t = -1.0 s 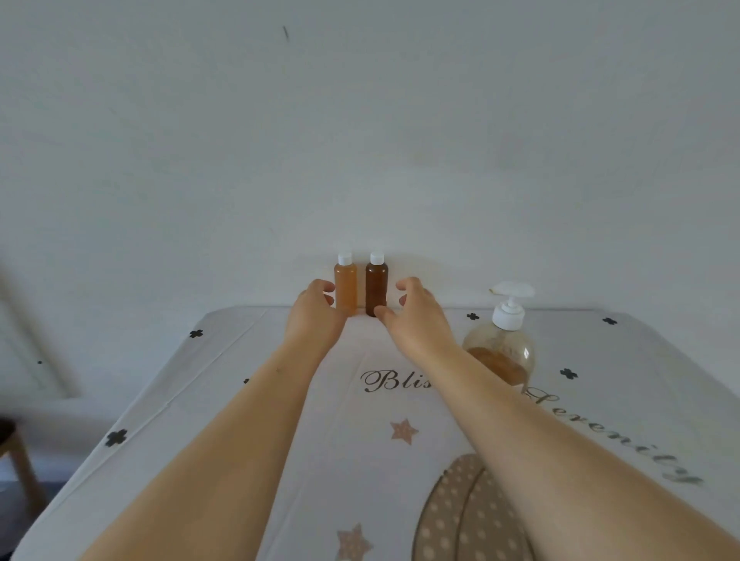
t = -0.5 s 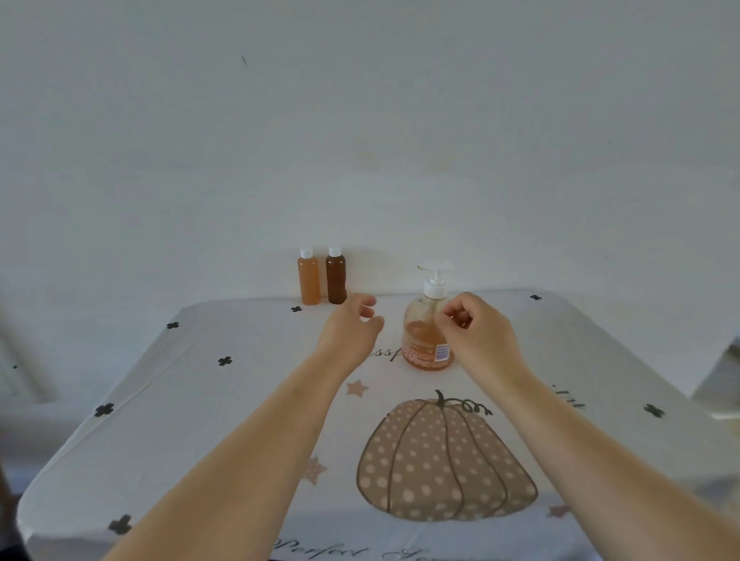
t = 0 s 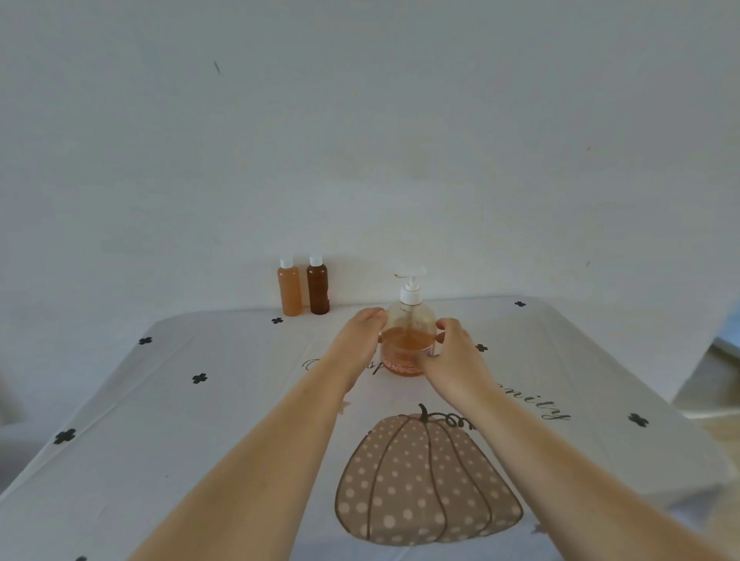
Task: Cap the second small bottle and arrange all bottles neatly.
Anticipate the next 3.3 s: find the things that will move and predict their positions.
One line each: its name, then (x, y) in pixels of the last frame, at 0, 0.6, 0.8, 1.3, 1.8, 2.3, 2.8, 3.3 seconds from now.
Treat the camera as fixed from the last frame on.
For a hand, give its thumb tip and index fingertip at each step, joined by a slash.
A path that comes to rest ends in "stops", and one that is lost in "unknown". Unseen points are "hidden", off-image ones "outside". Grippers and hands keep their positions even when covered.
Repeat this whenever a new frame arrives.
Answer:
clear pump bottle of amber soap: (408, 333) (376, 304) (374, 295) (375, 288) (380, 288) stops
left hand: (381, 314)/(396, 318) (356, 295)/(352, 300) (350, 292)/(347, 283) (348, 292)/(354, 282) (365, 268)/(358, 259) (383, 233)/(382, 231) (381, 239)/(383, 232) (379, 232)/(382, 219)
right hand: (409, 348)/(434, 320) (371, 322)/(394, 281) (383, 313)/(391, 271) (379, 303)/(392, 275) (374, 302)/(398, 269) (371, 303)/(397, 270) (370, 308)/(393, 272) (378, 304)/(403, 273)

